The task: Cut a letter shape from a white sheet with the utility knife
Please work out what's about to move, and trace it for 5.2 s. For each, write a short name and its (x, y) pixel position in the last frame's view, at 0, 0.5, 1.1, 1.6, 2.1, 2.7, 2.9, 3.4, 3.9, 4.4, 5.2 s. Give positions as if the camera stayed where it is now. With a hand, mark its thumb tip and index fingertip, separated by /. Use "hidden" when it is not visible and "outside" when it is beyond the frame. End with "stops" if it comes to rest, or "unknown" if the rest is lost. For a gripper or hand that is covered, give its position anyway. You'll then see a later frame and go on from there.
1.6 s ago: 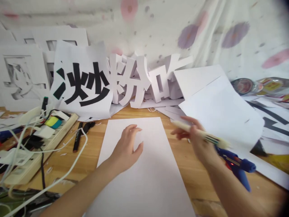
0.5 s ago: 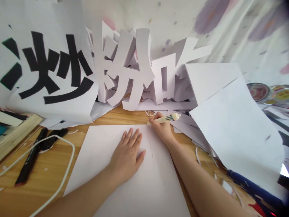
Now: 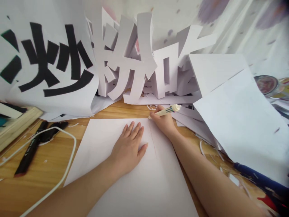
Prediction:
right hand: (152, 113)/(157, 115) (152, 113)/(157, 115) (152, 114)/(157, 116) (152, 114)/(157, 116) (153, 115)/(157, 116) (153, 116)/(158, 116) (153, 116)/(158, 117) (153, 115)/(159, 116) (154, 117)/(160, 120) stops

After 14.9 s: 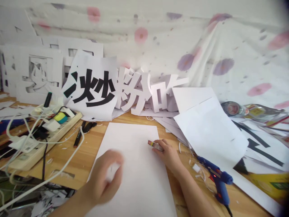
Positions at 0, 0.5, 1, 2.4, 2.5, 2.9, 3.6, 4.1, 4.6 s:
clear plastic spare blade case: (155, 145) (161, 142) (159, 145) (156, 143) (156, 143) (156, 144) (158, 143) stops
yellow and black utility knife: hidden hidden hidden (228, 151) (228, 151) (232, 149) (156, 143) (149, 135) (142, 133)
left hand: (129, 150)/(131, 144) (148, 133)/(149, 135) (148, 140)/(149, 137) (145, 135)/(145, 136) (146, 135)/(144, 136) (146, 136)/(143, 136) (148, 133)/(148, 130) (144, 127)/(143, 125) (140, 123)/(143, 124)
right hand: (154, 148)/(153, 144) (162, 145)/(159, 141) (163, 148)/(160, 142) (208, 140)/(207, 133) (229, 148)/(228, 143) (231, 150)/(230, 150) (151, 138)/(152, 134) (150, 139)/(147, 144) (144, 139)/(142, 142)

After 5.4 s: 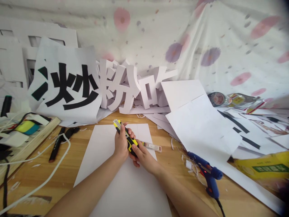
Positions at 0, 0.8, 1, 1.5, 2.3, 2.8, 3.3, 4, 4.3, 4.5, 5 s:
yellow and black utility knife: (127, 138) (125, 138) (125, 139) (124, 138) (124, 138) (123, 137) (123, 132) (126, 132) (129, 136) stops
small black knife end cap: hidden hidden hidden hidden hidden hidden (133, 152) (151, 134) stops
left hand: (124, 123)/(127, 124) (122, 124)/(124, 125) (122, 124)/(124, 126) (120, 125)/(123, 126) (121, 123)/(124, 127) (120, 123)/(125, 128) (120, 117)/(124, 123) (124, 127)/(130, 126) (125, 127)/(134, 129) (122, 126)/(132, 128) (120, 126)/(132, 129)
right hand: (132, 144)/(130, 145) (132, 145)/(129, 139) (132, 145)/(127, 140) (132, 145)/(128, 139) (133, 145)/(128, 138) (133, 145)/(129, 137) (131, 147)/(126, 139) (137, 139)/(135, 139) (133, 142)/(135, 147) (131, 144)/(133, 147) (131, 145)/(132, 148)

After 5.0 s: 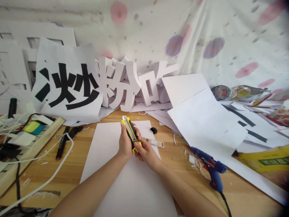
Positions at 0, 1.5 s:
yellow and black utility knife: (131, 134) (120, 131)
left hand: (122, 124)/(133, 126) (130, 128)/(127, 123)
right hand: (134, 142)/(135, 145) (140, 141)/(140, 139)

